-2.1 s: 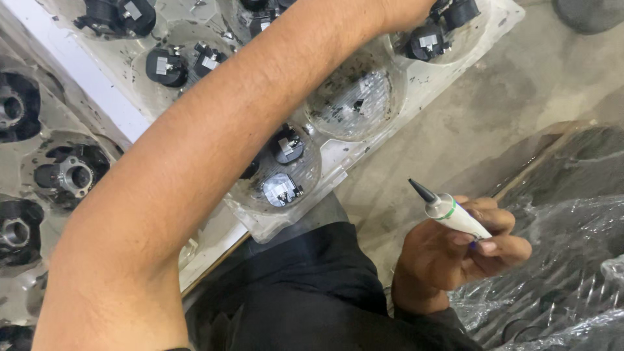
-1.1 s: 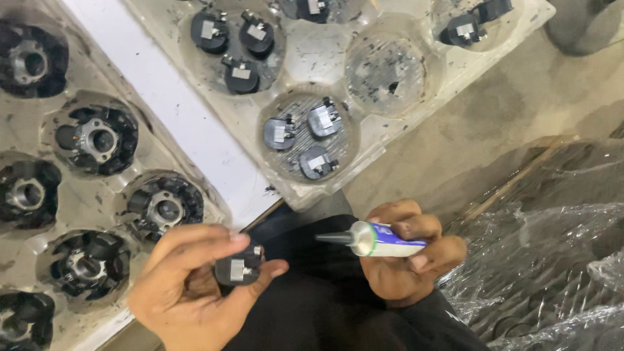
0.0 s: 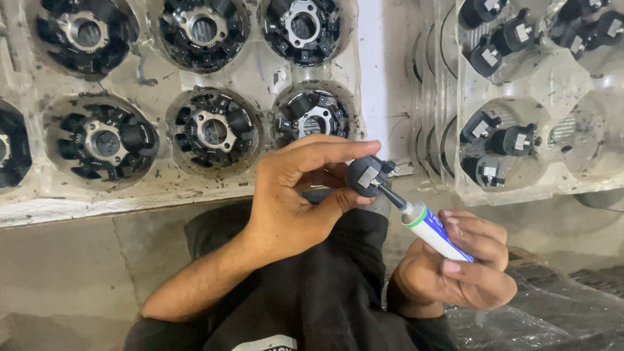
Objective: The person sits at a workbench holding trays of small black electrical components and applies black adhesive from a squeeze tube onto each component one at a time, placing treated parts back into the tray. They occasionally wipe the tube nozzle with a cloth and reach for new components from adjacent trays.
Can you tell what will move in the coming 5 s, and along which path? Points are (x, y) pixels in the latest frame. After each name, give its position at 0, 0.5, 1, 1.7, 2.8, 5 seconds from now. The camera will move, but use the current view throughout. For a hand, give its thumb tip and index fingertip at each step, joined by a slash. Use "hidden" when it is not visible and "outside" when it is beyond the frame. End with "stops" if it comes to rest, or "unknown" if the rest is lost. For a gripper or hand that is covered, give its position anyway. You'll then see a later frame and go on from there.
white and blue adhesive tube: (429, 228) (435, 231) (431, 231) (443, 226) (437, 225) (567, 314)
left hand: (358, 191)/(372, 145) (362, 194)/(375, 144) (357, 192)/(369, 143) (372, 205)/(382, 157) (358, 196)/(383, 165) unknown
right hand: (439, 230)/(463, 260) (451, 244)/(463, 260) (442, 224)/(463, 258) (442, 231)/(477, 261) (441, 222)/(464, 255) (577, 337)/(576, 338)

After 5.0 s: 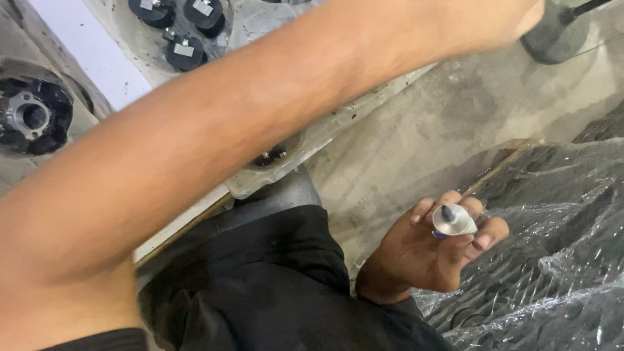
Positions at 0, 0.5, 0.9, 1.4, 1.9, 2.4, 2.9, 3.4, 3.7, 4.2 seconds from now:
white and blue adhesive tube: (452, 220) (385, 209) (315, 218) (250, 235) (217, 233) (232, 234) (232, 235) (233, 243) (245, 243) (250, 235)
small black electrical component: hidden (207, 230) (184, 234) (106, 240) (100, 235) (117, 231) (113, 227) (128, 240) (138, 249) (147, 243)
right hand: (464, 240)/(472, 240) (393, 221)/(419, 209) (319, 240)/(346, 229) (246, 245)/(285, 243) (211, 231)/(250, 243) (226, 223)/(259, 247) (221, 225)/(260, 249) (228, 244)/(270, 250) (244, 235)/(283, 254) (248, 220)/(279, 251)

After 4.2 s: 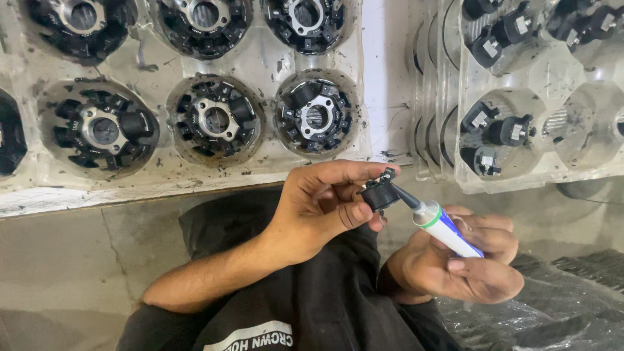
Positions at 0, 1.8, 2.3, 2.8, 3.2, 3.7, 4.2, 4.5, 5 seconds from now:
white and blue adhesive tube: (442, 228) (558, 252) (543, 240) (550, 244) (457, 223) (443, 222) (432, 223) (431, 220) (442, 223)
small black electrical component: (380, 192) outside stops
small black electrical component: hidden hidden hidden outside (380, 146) (369, 161) (364, 164) (364, 159) (369, 160)
right hand: (454, 217)/(470, 256) (561, 262)/(560, 278) (547, 249)/(546, 268) (555, 253)/(566, 269) (453, 228)/(485, 249) (446, 222)/(472, 250) (418, 228)/(450, 245) (428, 222)/(447, 244) (454, 230)/(466, 253)

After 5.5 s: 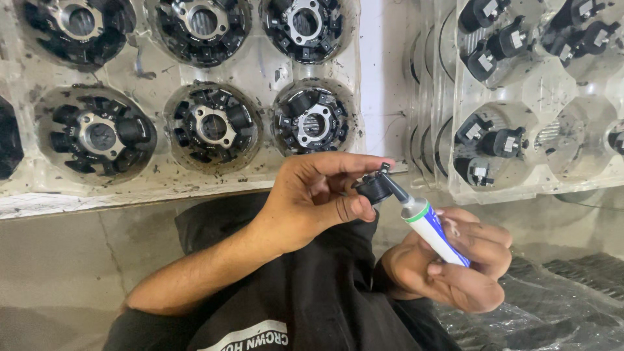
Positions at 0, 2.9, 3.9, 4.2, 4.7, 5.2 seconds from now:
white and blue adhesive tube: (431, 230) (507, 260) (422, 245) (417, 243) stops
small black electrical component: hidden outside (361, 185) (360, 186) (358, 182) (356, 174)
left hand: (364, 203)/(380, 164) outside (355, 197)/(367, 156) (349, 202)/(367, 159) (356, 203)/(364, 153) (359, 197)/(363, 146)
right hand: (444, 244)/(450, 259) (518, 277)/(518, 286) (414, 271)/(446, 270) (387, 268)/(428, 267) (386, 259)/(432, 267) (403, 235)/(431, 262)

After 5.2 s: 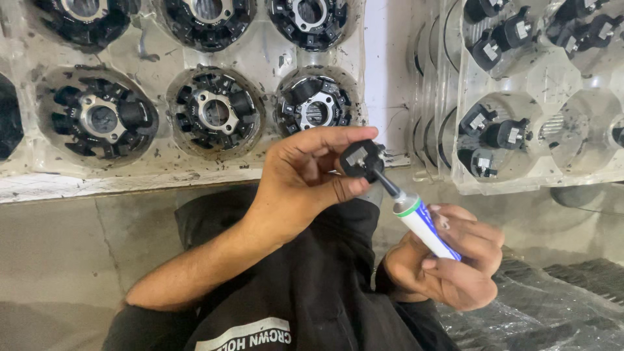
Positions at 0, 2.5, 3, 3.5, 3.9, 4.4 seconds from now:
white and blue adhesive tube: (422, 226) (531, 242) (522, 231) (513, 233) (478, 228) (431, 217)
small black electrical component: hidden hidden hidden outside (410, 169) (358, 154)
right hand: (408, 223)/(436, 250) (540, 266)/(537, 271) (524, 235)/(529, 259) (517, 244)/(524, 263) (482, 234)/(499, 253) (429, 218)/(462, 239)

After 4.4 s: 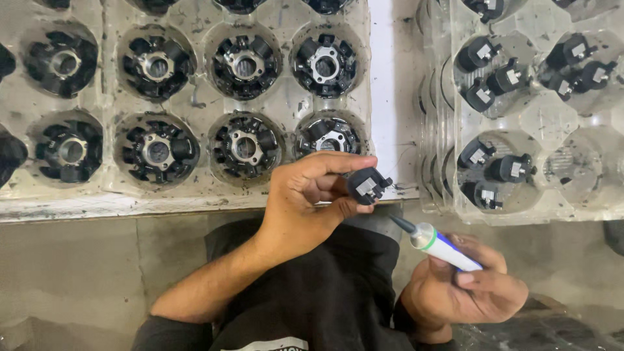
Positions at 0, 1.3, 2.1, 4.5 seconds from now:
white and blue adhesive tube: (442, 249) (426, 250) (435, 243) (586, 273)
small black electrical component: (367, 185) (359, 190) (375, 207) hidden
left hand: (361, 201)/(370, 160) (355, 208)/(361, 163) (368, 226)/(379, 184) outside
right hand: (439, 249)/(475, 272) (395, 271)/(443, 282) (438, 230)/(459, 270) (590, 291)/(588, 300)

